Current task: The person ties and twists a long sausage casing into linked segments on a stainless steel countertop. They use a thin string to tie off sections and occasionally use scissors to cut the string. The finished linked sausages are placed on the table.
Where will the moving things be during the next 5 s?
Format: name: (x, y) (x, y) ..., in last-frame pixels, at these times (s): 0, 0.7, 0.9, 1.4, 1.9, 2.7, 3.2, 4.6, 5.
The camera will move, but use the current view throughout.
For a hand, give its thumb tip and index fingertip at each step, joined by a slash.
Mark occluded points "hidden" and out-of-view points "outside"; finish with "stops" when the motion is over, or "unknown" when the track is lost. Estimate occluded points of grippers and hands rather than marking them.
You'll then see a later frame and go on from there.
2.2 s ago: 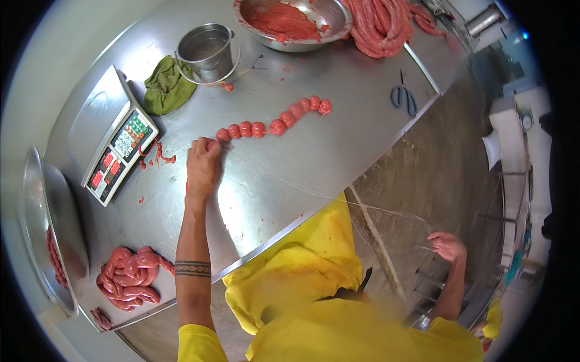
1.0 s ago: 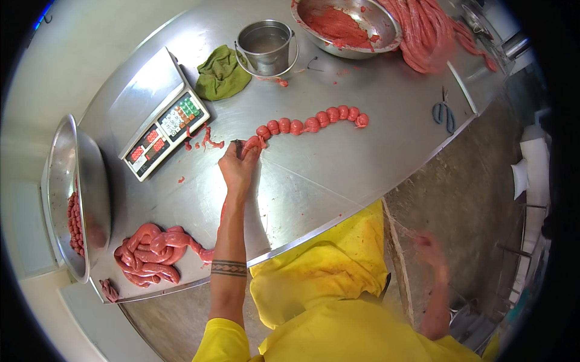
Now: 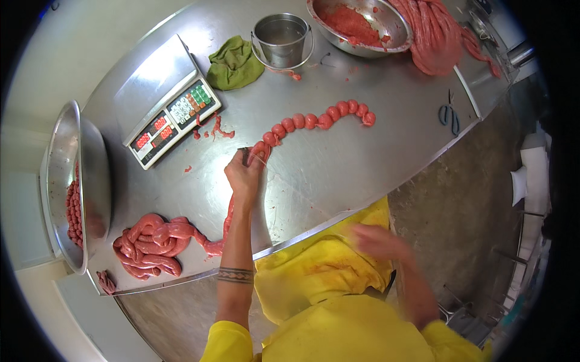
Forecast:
long chain of tied sausage links: (310, 121) (306, 127) (312, 113) (323, 118) (309, 126) (290, 136) (310, 129) stops
thin white string: (295, 184) (396, 155) (341, 141) (362, 156) (361, 181) (399, 259) (410, 288) (352, 155) (277, 198)
left hand: (258, 154)/(253, 152) (256, 163)/(252, 165) (258, 147)/(255, 149) (258, 160)/(253, 165) (256, 160)/(253, 168) (261, 171)/(257, 175) (258, 166)/(254, 170) (249, 169)/(245, 158) (265, 164)/(260, 156)
right hand: (356, 247)/(348, 234) (350, 117)/(358, 93) (384, 138)/(405, 116) (467, 167)/(469, 154) (347, 237)/(336, 207) (297, 131)/(301, 125) (435, 287)/(432, 283) (403, 129)/(405, 123) (330, 241)/(325, 209)

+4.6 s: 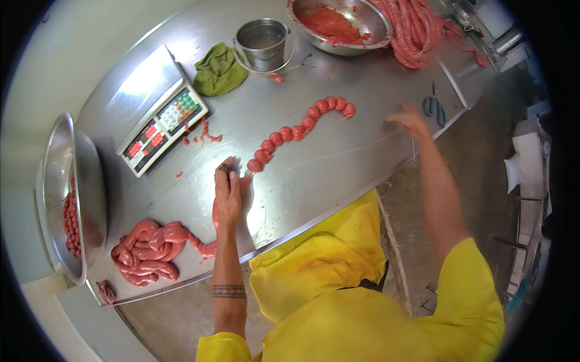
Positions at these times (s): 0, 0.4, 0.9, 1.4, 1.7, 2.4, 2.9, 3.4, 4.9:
long chain of tied sausage links: (297, 132) (296, 132) (291, 132) (292, 133) (290, 131) (291, 133) (282, 131) stops
thin white string: (340, 153) (266, 198) (347, 175) (296, 168) (410, 248) (360, 174) (365, 164) (367, 158) hidden
left hand: (238, 171)/(233, 161) (254, 166)/(249, 158) (252, 166)/(242, 155) (253, 169)/(238, 155) (245, 162)/(247, 150) (251, 166)/(239, 155) (253, 167)/(245, 152) (245, 190)/(239, 184) (287, 139)/(278, 140)
right hand: (388, 123)/(391, 118) (321, 237)/(314, 206) (450, 168)/(451, 155) (321, 234)/(311, 204) (437, 262)/(435, 258) (337, 254)/(329, 228) (436, 182)/(439, 177) (430, 105)/(445, 115) (408, 108)/(412, 103)

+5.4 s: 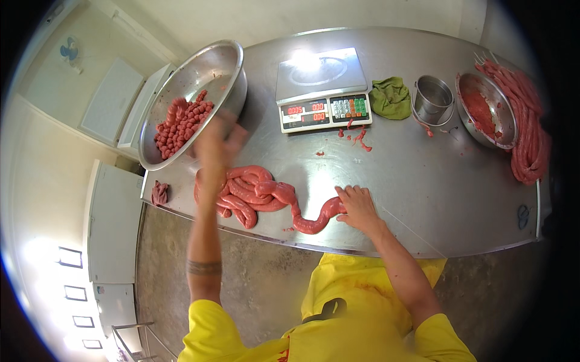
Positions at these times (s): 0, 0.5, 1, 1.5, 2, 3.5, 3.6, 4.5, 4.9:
long coiled sausage casing: (249, 193) (263, 192) (280, 188) (295, 191) (254, 188) (257, 194) (257, 194) (363, 194) (345, 190)
thin white string: (412, 230) (452, 243) (479, 251) hidden hidden (461, 235) (461, 235) (453, 241) (477, 225)
left hand: (240, 135)/(231, 118) (419, 209)/(402, 195) (319, 190)/(310, 176) (262, 191)/(254, 191) (339, 225)/(329, 202) (354, 206)/(353, 197) (353, 207)/(352, 197) (461, 194)/(463, 189) (449, 192)/(460, 170)
right hand: (340, 209)/(341, 195) (474, 226)/(474, 214) (491, 259)/(500, 247) (458, 193)/(460, 185) (433, 101)/(429, 98) (395, 185)/(403, 168) (412, 184)/(420, 169) (463, 317)/(463, 313) (511, 256)/(513, 251)

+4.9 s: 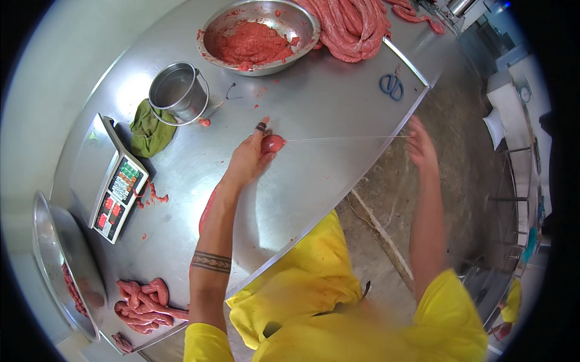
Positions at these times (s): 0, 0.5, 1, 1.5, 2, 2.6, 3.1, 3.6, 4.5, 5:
short chain of tied sausage links: (274, 143) (267, 137) (270, 144) (264, 141) (265, 146) (256, 151) (260, 155) (255, 156) (256, 163) (251, 167)
thin white string: (344, 138) (310, 184) (343, 151) (298, 186) (312, 186) (242, 178) (312, 194) (324, 203) (332, 172) (326, 172)
left hand: (276, 152)/(269, 121) (268, 142)/(259, 135) (258, 162)/(266, 150) (254, 154)/(246, 151) (257, 165)/(259, 163) (244, 165)/(236, 159) (247, 178)/(254, 169) (236, 178)/(226, 167) (236, 197)/(238, 179) (230, 190)/(223, 187)
right hand: (411, 132)/(410, 122) (357, 233)/(357, 217) (434, 171)/(435, 156) (345, 232)/(339, 216) (418, 248)/(415, 240) (276, 226)/(274, 188) (425, 234)/(424, 223) (249, 215)/(243, 185) (425, 178)/(428, 162) (325, 263)/(320, 243)

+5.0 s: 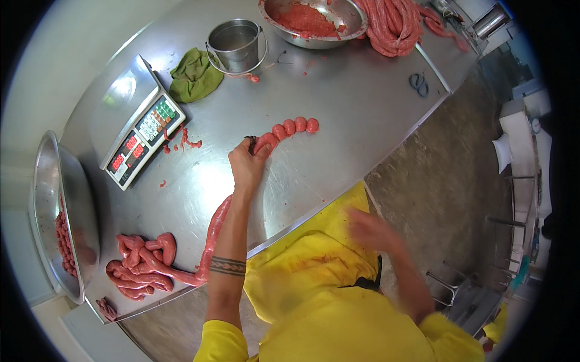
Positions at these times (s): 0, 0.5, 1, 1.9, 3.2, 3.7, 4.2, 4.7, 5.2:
short chain of tied sausage links: (292, 127) (293, 130) (289, 132) (290, 142) (295, 143) (299, 155) (302, 161) (295, 154) (296, 156)
thin white string: (351, 153) (345, 152) (303, 193) hidden (372, 193) (397, 186) (382, 194) (393, 193) (389, 165)
left hand: (268, 146)/(259, 143) (265, 166)/(268, 145) (261, 160)/(255, 156) (262, 172)/(256, 179) (272, 177)/(264, 179) (271, 178)/(264, 179) (285, 183)/(290, 173) (278, 178)/(286, 174) (244, 185)/(234, 174)
right hand: (351, 230)/(349, 209) (433, 158)/(432, 148) (358, 235)/(356, 219) (289, 213)/(273, 181) (288, 181)/(275, 161) (428, 201)/(424, 199) (399, 205)/(395, 204) (427, 207)/(423, 202) (427, 90)/(433, 95)

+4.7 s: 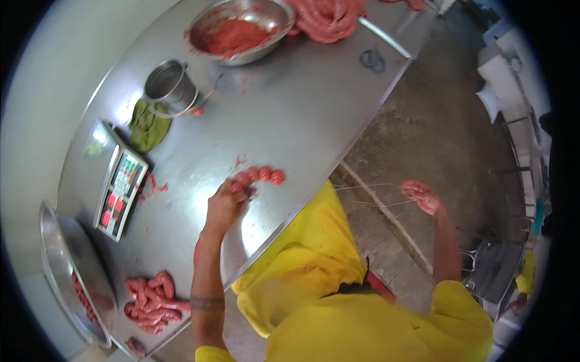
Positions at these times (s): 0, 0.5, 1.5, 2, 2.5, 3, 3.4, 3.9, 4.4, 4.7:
short chain of tied sausage links: (254, 174) (255, 176) (246, 186) (241, 189) (248, 174) (259, 141) (266, 122) stops
blue-handled scissors: (372, 60) (372, 60) (241, 229) (329, 132) (358, 82) stops
thin white string: (367, 186) (356, 159) hidden hidden hidden hidden hidden hidden hidden (286, 165)
left hand: (244, 201)/(250, 195) (214, 215)/(204, 207) (216, 226)/(206, 233) (218, 222)/(199, 211) (240, 196)/(238, 203) (236, 175)/(247, 184) (155, 195)/(178, 202) (232, 23)/(215, 25) (244, 153)/(233, 148) (244, 149)/(241, 153)
right hand: (414, 188)/(409, 183) (387, 64)/(395, 67) (248, 220)/(248, 237) (324, 133)/(332, 136) (264, 175)/(261, 161) (276, 130)/(271, 125) (311, 124)/(312, 110) (303, 198)/(310, 194) (288, 179)/(280, 175) (321, 175)/(317, 179)

